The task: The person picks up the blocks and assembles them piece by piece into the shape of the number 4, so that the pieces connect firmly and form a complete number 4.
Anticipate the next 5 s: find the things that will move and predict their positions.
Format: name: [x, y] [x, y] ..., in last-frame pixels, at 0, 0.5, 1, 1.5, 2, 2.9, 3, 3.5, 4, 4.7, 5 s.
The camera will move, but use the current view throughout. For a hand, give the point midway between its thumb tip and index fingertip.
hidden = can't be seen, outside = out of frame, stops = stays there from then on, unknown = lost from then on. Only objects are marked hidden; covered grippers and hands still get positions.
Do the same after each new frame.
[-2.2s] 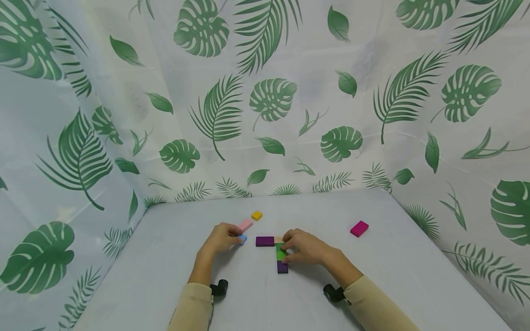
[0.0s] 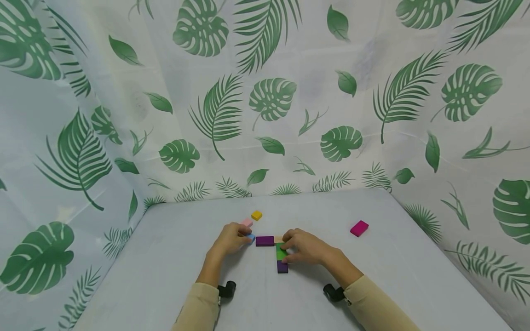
left hand: [260, 235] [261, 235] [262, 235] [262, 235] [261, 234] [250, 227] stops

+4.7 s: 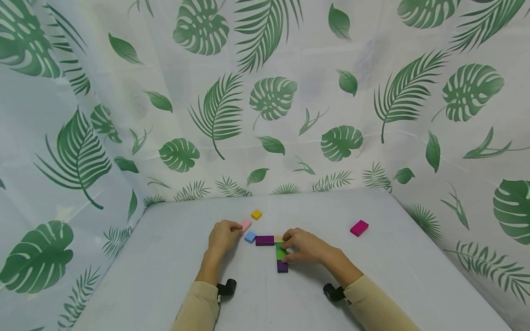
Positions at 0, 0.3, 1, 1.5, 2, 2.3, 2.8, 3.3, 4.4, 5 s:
light pink rectangular block: [244, 226] [244, 226] [245, 226] [247, 226] [251, 225] [253, 225] [254, 225] [257, 224] stops
left hand: [251, 229] [250, 229] [251, 229] [252, 227] [257, 225] [258, 225] [259, 225] [263, 225] [266, 224] [268, 225]

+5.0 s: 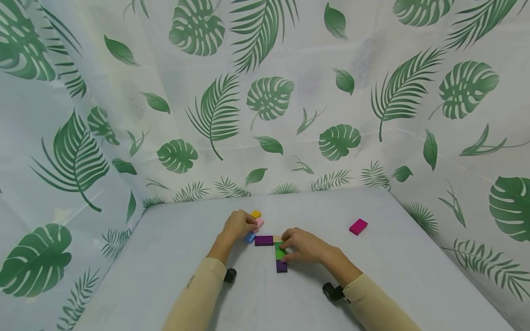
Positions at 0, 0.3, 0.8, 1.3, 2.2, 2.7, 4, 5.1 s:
left hand: [267, 225] [267, 225] [267, 227] [268, 227] [268, 228] [267, 228] [265, 217] [265, 211]

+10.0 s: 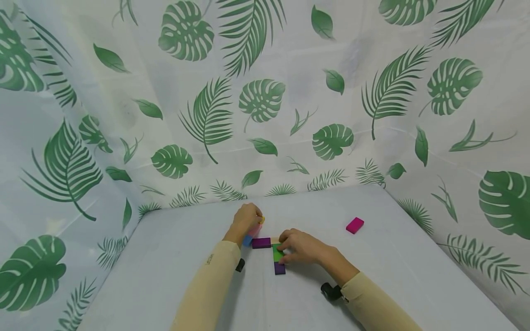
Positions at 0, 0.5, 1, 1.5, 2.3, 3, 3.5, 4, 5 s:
left hand: [271, 217] [271, 218] [271, 219] [272, 219] [272, 219] [272, 219] [271, 218] [275, 213] [282, 250]

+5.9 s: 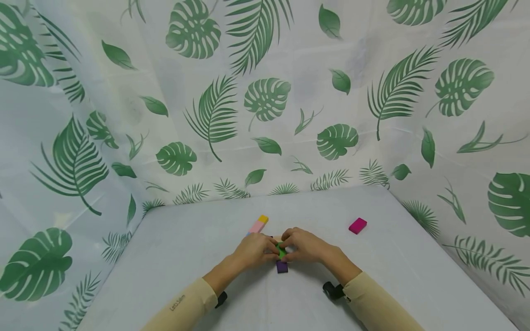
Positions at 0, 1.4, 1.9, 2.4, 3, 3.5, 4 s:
right hand: [290, 254] [291, 252] [292, 252] [292, 252] [292, 254] [292, 254] [295, 243]

